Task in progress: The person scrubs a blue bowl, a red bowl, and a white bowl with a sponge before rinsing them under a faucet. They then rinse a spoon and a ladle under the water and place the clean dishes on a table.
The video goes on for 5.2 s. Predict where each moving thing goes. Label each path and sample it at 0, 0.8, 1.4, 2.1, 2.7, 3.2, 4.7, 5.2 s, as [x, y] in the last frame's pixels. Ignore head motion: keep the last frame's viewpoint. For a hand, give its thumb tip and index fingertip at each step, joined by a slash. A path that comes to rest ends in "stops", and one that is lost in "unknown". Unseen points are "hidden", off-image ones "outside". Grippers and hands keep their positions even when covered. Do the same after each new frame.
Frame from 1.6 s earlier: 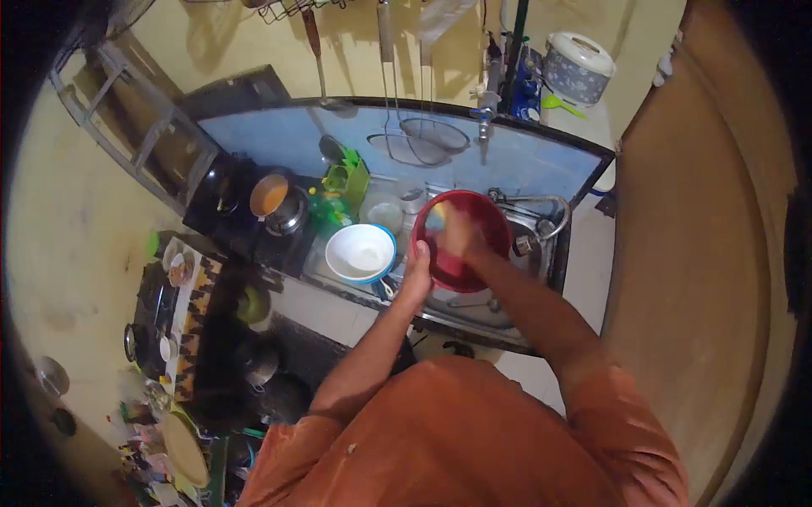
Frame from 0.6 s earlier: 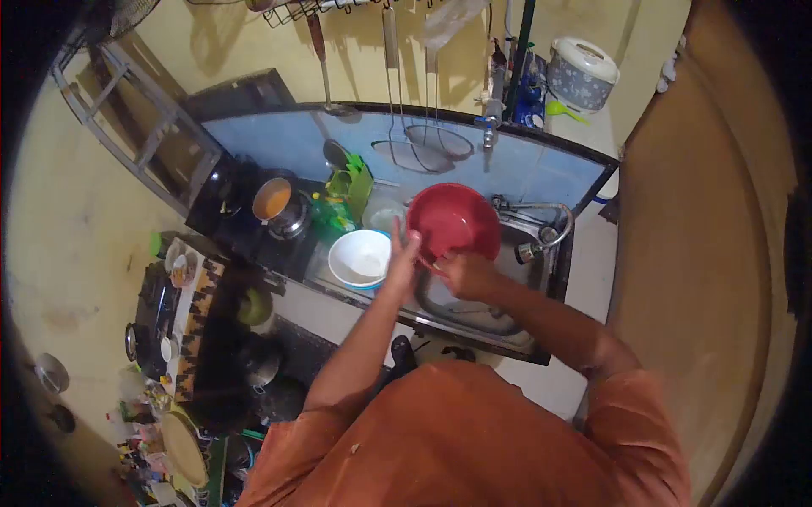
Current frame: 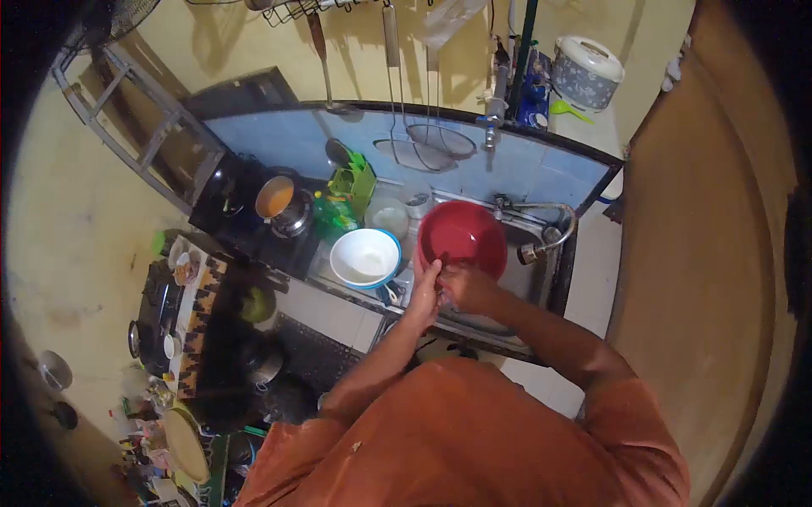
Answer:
red plastic bowl: [462, 243] [422, 250] [326, 248] [449, 237] [473, 227] [478, 222] [488, 232] [507, 233]
yellow sponge: hidden [442, 290] [397, 215] stops
left hand: [436, 257]/[426, 239] [392, 255]/[384, 226] [299, 256]/[295, 241] [407, 226]/[418, 226] [441, 220]/[454, 224] [448, 217]/[445, 208] [457, 228]/[464, 228] [488, 245]/[484, 238]
right hand: [447, 285]/[446, 276] [428, 302]/[436, 287] [374, 189]/[378, 172] [461, 123]/[482, 126] [484, 203]/[485, 191] [465, 249]/[468, 249] [500, 251]/[505, 235] [507, 263]/[505, 228]

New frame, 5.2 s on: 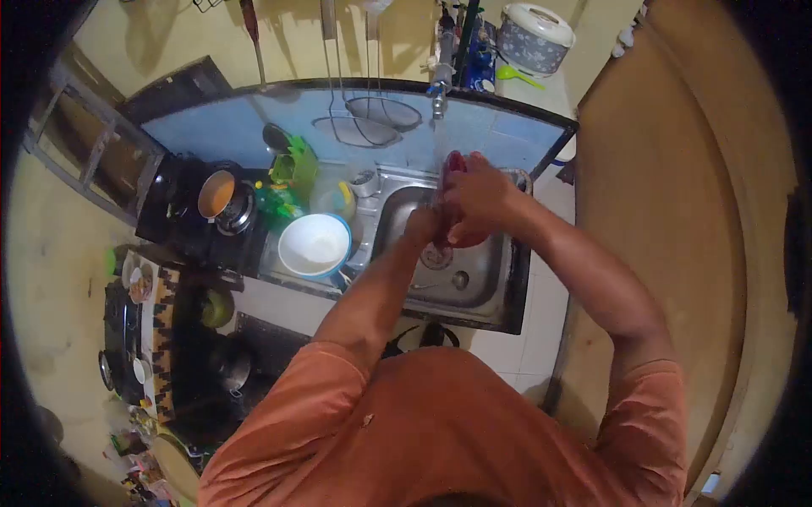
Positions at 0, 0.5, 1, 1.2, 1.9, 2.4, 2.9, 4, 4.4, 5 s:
red plastic bowl: [462, 203] [426, 197] [433, 204] [429, 205] [417, 209] [447, 206] [452, 208] [431, 190] [446, 207] [440, 202]
left hand: [442, 217]/[437, 210] [412, 220]/[430, 213] [411, 231]/[425, 225] [405, 229]/[416, 226] [403, 219]/[380, 184] [449, 227]/[450, 189] [459, 180]/[443, 161] [407, 173]/[413, 182] [422, 235]/[420, 215] [421, 222]/[407, 189]
right hand: [466, 234]/[460, 198] [447, 234]/[448, 206] [417, 184]/[419, 175] [417, 224]/[413, 218] [431, 174]/[417, 177] [483, 189]/[465, 185] [482, 174]/[465, 174] [409, 213]/[413, 203] [431, 194]/[435, 191] [417, 225]/[418, 221]

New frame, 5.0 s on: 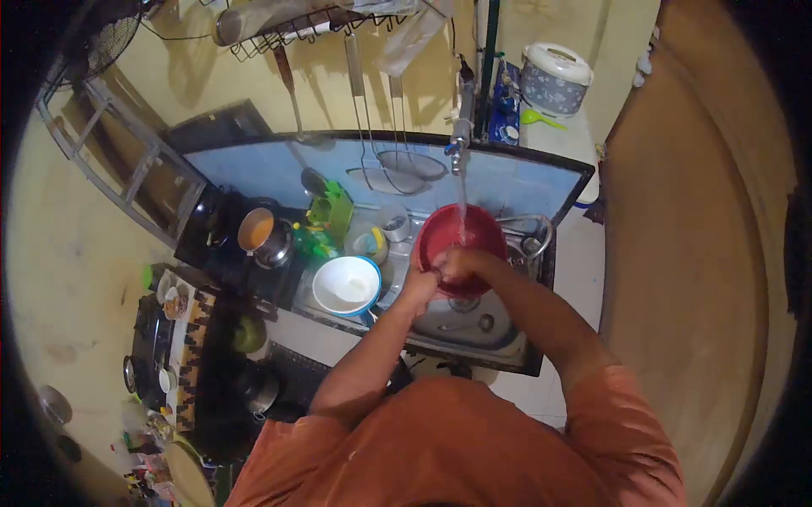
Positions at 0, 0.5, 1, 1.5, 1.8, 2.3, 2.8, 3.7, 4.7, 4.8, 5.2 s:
red plastic bowl: [462, 250] [457, 251] [457, 260] [479, 262] [473, 270] [443, 264] [482, 238] [449, 250] [457, 271] [467, 268] [477, 265]
left hand: [444, 268]/[432, 237] [439, 274]/[424, 244] [435, 283]/[439, 268] [458, 264]/[459, 267] [443, 240]/[464, 248] [438, 241]/[441, 235] [482, 248]/[481, 240] [441, 268]/[418, 249] [457, 229]/[466, 248] [468, 225]/[466, 225] [466, 231]/[470, 237]
right hand: [442, 271]/[444, 267] [465, 264]/[465, 259] [457, 255]/[459, 248] [493, 283]/[493, 259] [464, 244]/[471, 233] [440, 253]/[441, 233] [503, 205]/[509, 207] [468, 245]/[471, 227] [491, 243]/[481, 244] [501, 237]/[488, 239] [470, 225]/[466, 231]

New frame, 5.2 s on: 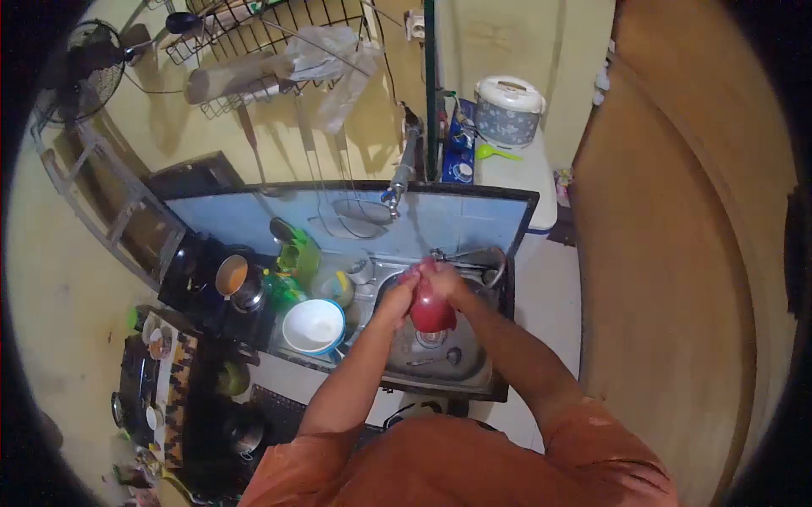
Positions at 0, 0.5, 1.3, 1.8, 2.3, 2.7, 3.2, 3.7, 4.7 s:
red plastic bowl: [430, 300] [410, 297] [414, 285] [419, 310] [418, 334] [543, 291] [566, 202] [514, 180] [514, 180]
left hand: [414, 269]/[421, 275] [383, 295]/[387, 291] [374, 291]/[391, 288] [376, 243]/[361, 234] [385, 199]/[381, 199] [392, 193]/[389, 193] [387, 192]/[393, 187] [357, 324]/[349, 305] [368, 206]/[362, 193]
right hand: [421, 263]/[420, 269] [398, 287]/[404, 291] [403, 312]/[416, 308] [427, 298]/[436, 299] [456, 308]/[436, 324] [577, 297]/[555, 292] [588, 215]/[573, 209] [540, 202]/[540, 204] [448, 346]/[453, 345]

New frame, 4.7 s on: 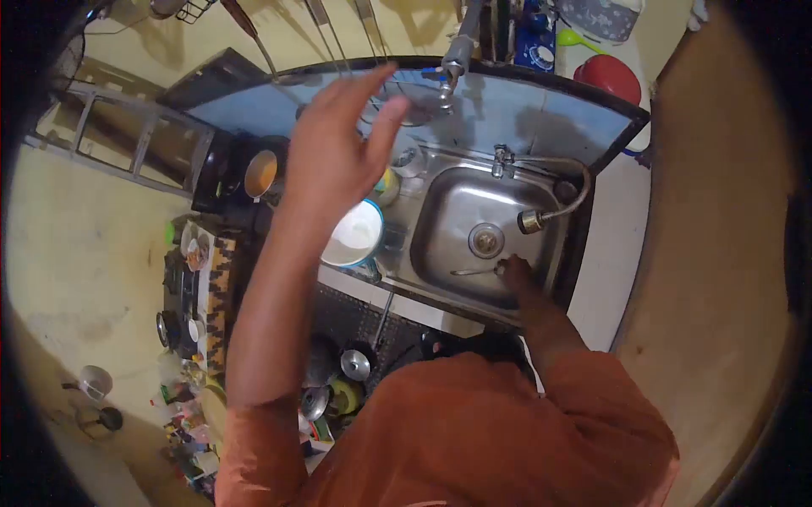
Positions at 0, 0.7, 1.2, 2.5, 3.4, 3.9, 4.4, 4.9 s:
small metal ladle: [486, 270] [455, 198] [441, 215] [456, 212] [438, 229] [451, 204] [452, 193] [463, 204]
left hand: [397, 98]/[387, 77] [462, 65]/[428, 81] [444, 196]/[450, 203] [464, 183]/[465, 188] [451, 211]/[451, 217] [461, 201]/[461, 200] [451, 172]/[453, 198] [458, 187]/[463, 191]
right hand: [503, 260]/[508, 259] [477, 169]/[471, 154] [445, 166]/[446, 161] [461, 161]/[467, 148] [448, 194]/[459, 185] [457, 175]/[451, 168] [450, 152]/[458, 172] [471, 169]/[466, 150]

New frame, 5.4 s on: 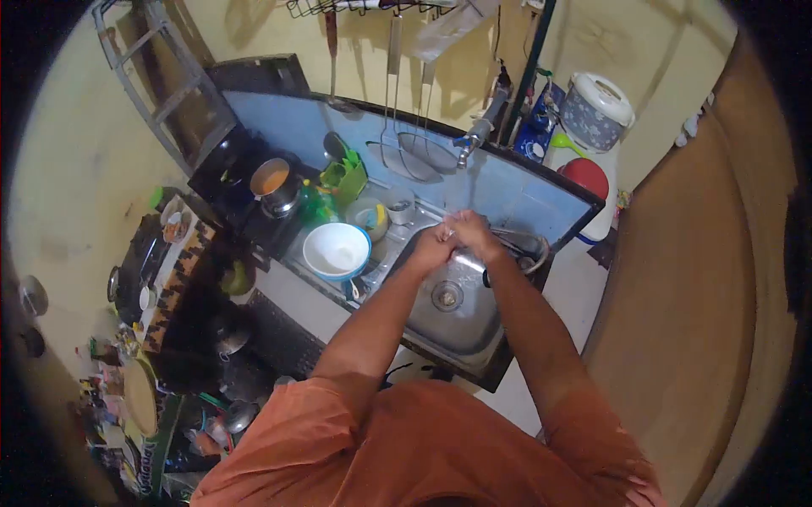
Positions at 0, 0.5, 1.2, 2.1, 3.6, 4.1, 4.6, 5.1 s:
small metal ladle: [449, 240] [434, 261] [440, 246] [449, 240] [454, 230] [451, 245] [448, 252] [441, 252]
left hand: [460, 232]/[461, 233] [451, 239]/[452, 247] [440, 243]/[443, 244] [450, 219]/[460, 235] [469, 223]/[469, 216] [463, 224]/[470, 231] [462, 229]/[465, 238] [445, 228]/[456, 224]
right hand: [445, 218]/[445, 219] [446, 213]/[443, 208] [448, 223]/[453, 223] [455, 207]/[456, 211] [461, 200]/[459, 200] [455, 192]/[457, 193] [449, 204]/[449, 197] [451, 230]/[454, 220]

